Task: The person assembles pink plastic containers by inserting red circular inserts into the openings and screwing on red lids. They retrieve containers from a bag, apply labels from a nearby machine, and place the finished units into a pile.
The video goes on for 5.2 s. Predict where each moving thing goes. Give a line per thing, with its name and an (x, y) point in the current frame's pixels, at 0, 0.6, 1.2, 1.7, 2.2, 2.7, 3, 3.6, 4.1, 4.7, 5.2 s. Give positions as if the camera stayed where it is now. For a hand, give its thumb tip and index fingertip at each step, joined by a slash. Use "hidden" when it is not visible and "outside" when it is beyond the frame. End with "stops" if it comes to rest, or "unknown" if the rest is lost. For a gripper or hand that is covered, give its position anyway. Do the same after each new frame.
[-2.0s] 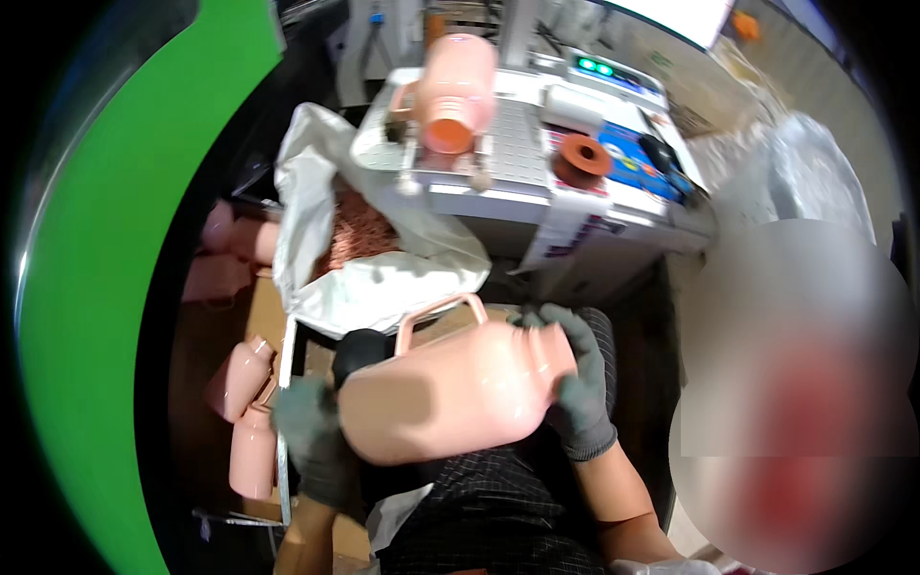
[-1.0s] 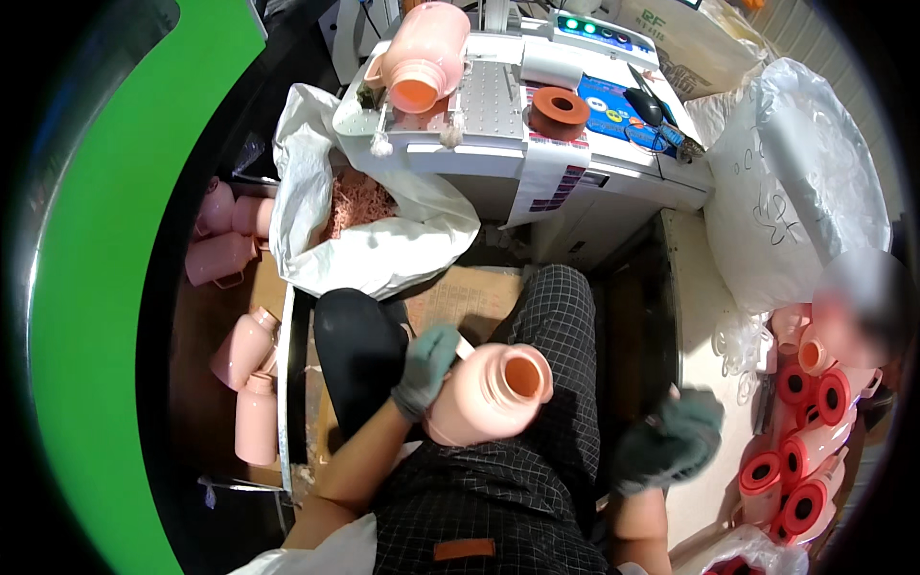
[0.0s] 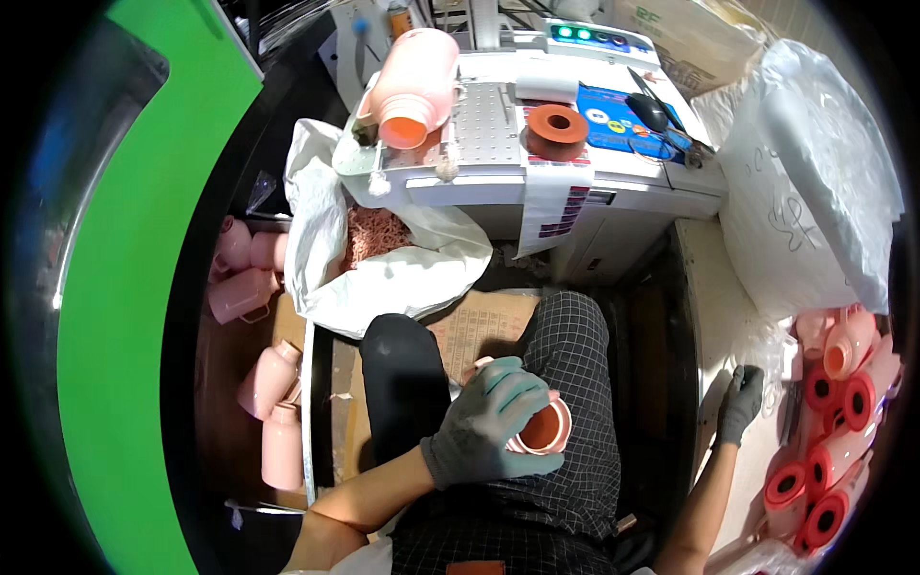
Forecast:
pink plastic jug with handle: (520, 414) (512, 412) (519, 409) (544, 411) (535, 420) (584, 443) (563, 464) (544, 462) (537, 418) (512, 404) (588, 344)
small red barcode label: hidden hidden hidden hidden hidden hidden hidden hidden (518, 244) (463, 379) (567, 299)
white strip of labels: (555, 204) (555, 204) (555, 204) (555, 204) (555, 204) (555, 204) (555, 204) (564, 230) (567, 225) (569, 234) (569, 234)
left hand: (555, 453)/(554, 393) (534, 452)/(536, 434) (524, 445)/(520, 412) (524, 398)/(520, 393) (513, 409)/(522, 394) (565, 448)/(566, 385) (563, 305)/(552, 283) (555, 242)/(534, 197) (518, 258)/(512, 247) (447, 380)/(452, 379) (414, 268)/(396, 240)
right hand: (744, 372)/(748, 372) (546, 425)/(554, 404) (518, 463)/(527, 433) (513, 452)/(529, 435) (510, 457)/(528, 445) (596, 474)/(637, 427) (615, 507)/(626, 452) (581, 529)/(599, 453) (567, 505)/(617, 433) (535, 487)/(585, 425) (615, 446)/(674, 375)

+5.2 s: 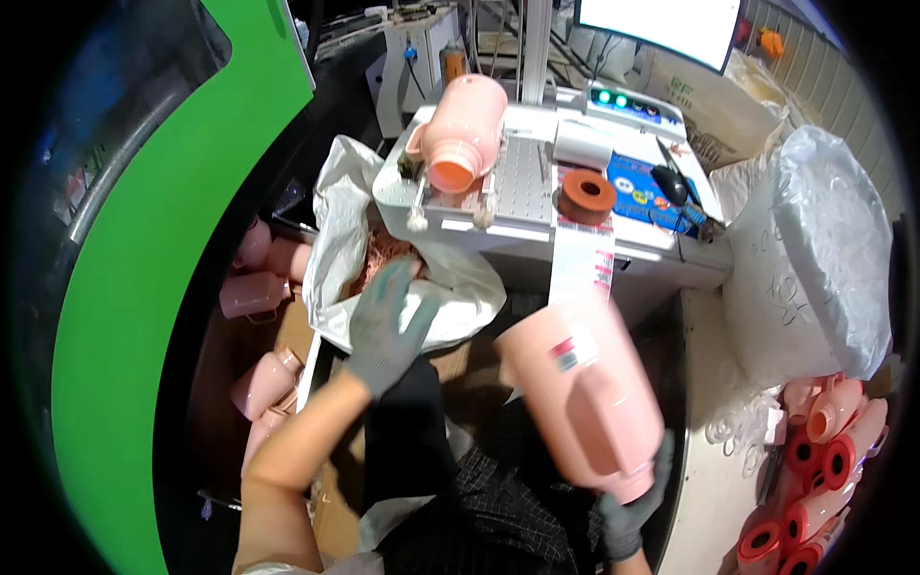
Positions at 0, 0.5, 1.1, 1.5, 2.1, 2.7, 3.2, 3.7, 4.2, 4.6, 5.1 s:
pink plastic jug with handle: (586, 395) (550, 156) (455, 125) (477, 132) (477, 121) (463, 134) stops
pink plastic jug with handle: (461, 132) (423, 310) (402, 455) (419, 450) (424, 461) (445, 452) (447, 464) (476, 403) (506, 426) (502, 453) (543, 444)
red round lid: hidden hidden hidden hidden hidden hidden hidden hidden (654, 402) (573, 453) (683, 445)
small red barcode label: (572, 352) (491, 113) hidden hidden hidden hidden hidden hidden hidden hidden hidden
left hand: (435, 305)/(423, 276) (443, 394)/(437, 385) (434, 457)/(426, 436) (453, 464)/(474, 402) (430, 476)/(469, 417) (400, 402)/(421, 356) (425, 404)/(445, 374) (394, 353)/(394, 342) (402, 407)/(436, 404) (460, 452)/(469, 431) (416, 404)/(427, 398)
right hand: (602, 488)/(661, 430) (569, 248)/(619, 176) (470, 175)/(469, 122) (492, 186)/(510, 131) (448, 183)/(450, 133) (734, 538)/(759, 535) outside (749, 571)/(756, 565) (617, 438)/(652, 387) (556, 516)/(589, 450) (664, 455)/(642, 422)

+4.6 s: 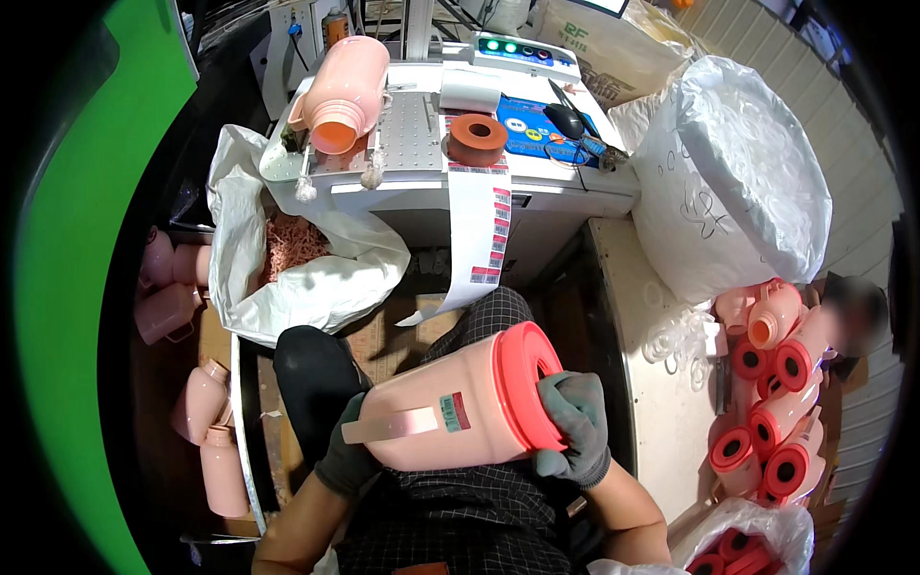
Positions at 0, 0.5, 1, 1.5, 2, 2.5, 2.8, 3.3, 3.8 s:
pink plastic jug with handle: (448, 410) (486, 391) (462, 390) (672, 441) (767, 325) (774, 310) (778, 300) (784, 284) (784, 284)
pink plastic jug with handle: (223, 471) (223, 471) (223, 471) (223, 471) (223, 471) (204, 491) (219, 476) (303, 392) (399, 525)
red round lid: (529, 388) (639, 361) (585, 391) (702, 357) (752, 336) (762, 323) (768, 313) (779, 296) (779, 296)
left hand: (407, 419)/(409, 395) (349, 378)/(358, 370) (370, 350)/(369, 345) (513, 472)/(553, 439) (383, 415)/(354, 369) (219, 459)/(199, 455) (199, 415)/(189, 404) (358, 497)/(355, 483) (399, 546)/(439, 467)
right hand: (524, 461)/(537, 388) (614, 379)/(582, 351) (613, 416)/(613, 346) (683, 429)/(675, 405) (784, 331)/(777, 315) (651, 374)/(649, 359) (559, 381)/(557, 362) (315, 444)/(321, 363) (426, 492)/(412, 467)

